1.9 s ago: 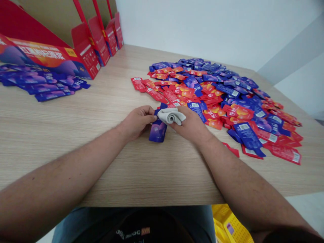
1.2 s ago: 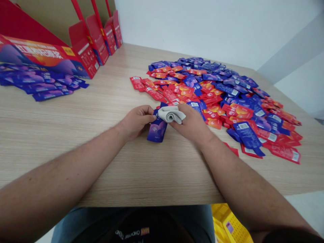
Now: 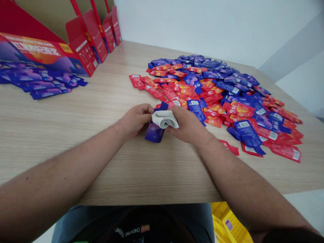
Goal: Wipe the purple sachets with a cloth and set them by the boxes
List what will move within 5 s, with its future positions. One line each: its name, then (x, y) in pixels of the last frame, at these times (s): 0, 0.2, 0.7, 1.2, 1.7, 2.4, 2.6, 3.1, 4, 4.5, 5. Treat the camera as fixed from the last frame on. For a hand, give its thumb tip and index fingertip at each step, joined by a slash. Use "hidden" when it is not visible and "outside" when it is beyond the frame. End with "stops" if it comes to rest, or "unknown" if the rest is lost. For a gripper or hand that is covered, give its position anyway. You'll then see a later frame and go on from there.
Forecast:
rolled white cloth: (165, 120) (169, 115) (172, 111) (169, 115) (165, 119) (171, 113) (165, 121) (170, 112) (166, 118) (156, 128) (161, 123)
purple sachet: (155, 130) (157, 126) (157, 123) (156, 126) (155, 129) (156, 124) (153, 129) (157, 125) (155, 127) (158, 117) (153, 128)
left hand: (158, 120)/(153, 115) (158, 119)/(153, 115) (158, 118)/(152, 115) (158, 119)/(153, 115) (158, 119)/(153, 115) (158, 119)/(152, 116) (158, 120)/(153, 116) (159, 119)/(153, 116) (157, 115)/(152, 114) stops
right hand: (166, 123)/(167, 118) (167, 121)/(168, 115) (168, 118)/(168, 113) (167, 121)/(167, 115) (166, 122)/(167, 117) (166, 120)/(167, 114) (165, 123)/(166, 117) (167, 119)/(167, 114) (165, 125)/(165, 120) (160, 132)/(160, 125) (161, 127)/(163, 123)

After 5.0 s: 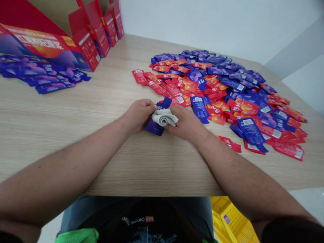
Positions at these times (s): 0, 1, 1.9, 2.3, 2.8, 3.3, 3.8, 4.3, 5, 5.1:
rolled white cloth: (165, 119) (172, 118) (161, 136) (162, 133) (167, 126) (171, 118) (172, 116) (179, 108) (181, 105) (181, 105)
purple sachet: (157, 124) (159, 124) (163, 116) (162, 114) (162, 113) (159, 118) (157, 126) stops
left hand: (160, 109)/(156, 109) (162, 110)/(159, 112) (160, 111)/(158, 112) (160, 111)/(157, 111) (158, 109)/(155, 108) (158, 109)/(155, 108) (161, 114)/(158, 114) (161, 115)/(157, 115) (160, 119)/(155, 117) (160, 119)/(156, 117)
right hand: (165, 123)/(166, 119) (171, 121)/(170, 115) (168, 136)/(163, 126) (168, 136)/(163, 127) (170, 130)/(166, 122) (170, 123)/(169, 116) (171, 117)/(171, 112) (172, 114)/(170, 107) (175, 108)/(174, 101) (174, 109)/(172, 102)

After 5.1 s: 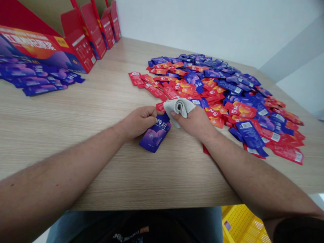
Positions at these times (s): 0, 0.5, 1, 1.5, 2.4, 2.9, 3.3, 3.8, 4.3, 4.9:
rolled white cloth: (179, 108) (166, 124) (168, 123) (186, 100) (180, 106) (177, 110) (175, 114) (177, 111) (164, 131) (160, 137)
purple sachet: (156, 132) (153, 133) (157, 125) (160, 123) (164, 117) (165, 122) (166, 133) (163, 124) (161, 114) (160, 113)
left hand: (157, 123)/(152, 121) (160, 118)/(156, 118) (158, 114)/(153, 114) (158, 115)/(154, 115) (166, 114)/(165, 117) (164, 118)/(160, 118) (165, 127)/(163, 124) (162, 119)/(157, 117) (157, 114)/(153, 112) (155, 111)/(154, 109)
right hand: (172, 113)/(170, 106) (164, 126)/(165, 120) (164, 129)/(165, 122) (176, 105)/(177, 101) (171, 110)/(172, 102) (172, 117)/(172, 112) (169, 118)/(168, 111) (168, 120)/(168, 114) (167, 133)/(163, 124) (167, 136)/(161, 128)

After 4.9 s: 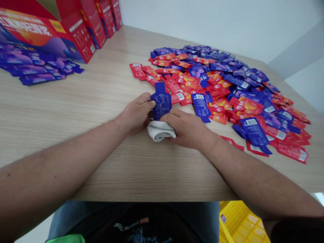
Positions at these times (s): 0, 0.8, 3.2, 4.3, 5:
rolled white cloth: (161, 132) (177, 107) hidden (244, 162) (241, 161)
purple sachet: (161, 107) (162, 119) hidden hidden hidden
purple sachet: (201, 107) (201, 107) (201, 107) (208, 106) (215, 98)
left hand: (156, 104)/(155, 101) (162, 112)/(161, 110) outside (206, 123)/(205, 114) (207, 92)/(202, 93)
right hand: (167, 130)/(162, 122) (170, 114)/(170, 106) unknown

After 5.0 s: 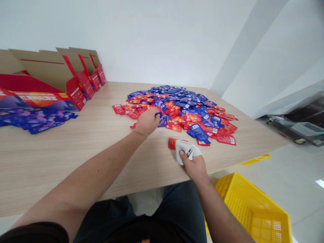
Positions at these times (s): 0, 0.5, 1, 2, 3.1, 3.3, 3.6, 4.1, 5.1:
rolled white cloth: (187, 151) (156, 138) (141, 140) (144, 136) (144, 136) (139, 147) (136, 157) (141, 144) (139, 154)
purple sachet: (160, 118) (136, 146) (134, 149) (134, 147) (135, 147) (132, 151) (133, 141) stops
left hand: (158, 116)/(157, 117) (139, 131)/(136, 134) (137, 131)/(137, 133) (136, 134)/(134, 136) (136, 134)/(134, 136) (137, 134)/(135, 136) (135, 131)/(134, 136) stops
right hand: (180, 150)/(180, 144) (152, 142)/(152, 138) (140, 143)/(138, 138) (143, 142)/(139, 139) (143, 142)/(140, 138) (143, 144)/(139, 140) (141, 151)/(136, 147) (141, 150)/(138, 146) (143, 147)/(139, 144)

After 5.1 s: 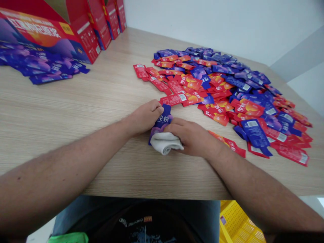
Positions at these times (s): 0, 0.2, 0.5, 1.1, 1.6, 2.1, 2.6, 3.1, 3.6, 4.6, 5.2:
rolled white cloth: (166, 143) (177, 119) (193, 104) (180, 116) (174, 125) (183, 112) (166, 132) (168, 132) (177, 120) (180, 117) (177, 119)
purple sachet: (160, 125) (163, 131) (167, 125) (159, 132) (167, 121) (168, 119) (168, 108) (167, 110) (166, 110) (165, 132) (160, 134)
left hand: (164, 109)/(161, 114) (166, 111)/(164, 116) (165, 108)/(163, 112) (171, 117)/(167, 114) (167, 113)/(165, 117) (164, 112)/(164, 113) (163, 108)/(162, 110) (162, 109)/(161, 110) (162, 110)/(160, 109) (168, 118)/(166, 120) (168, 119)/(167, 122)
right hand: (173, 135)/(167, 130) (174, 126)/(172, 120) (182, 109)/(182, 103) (170, 120)/(169, 111) (171, 127)/(171, 121) (175, 123)/(174, 116) (172, 131)/(170, 125) (173, 130)/(171, 124) (174, 129)/(172, 122) (176, 118)/(176, 110) (177, 122)/(178, 114)

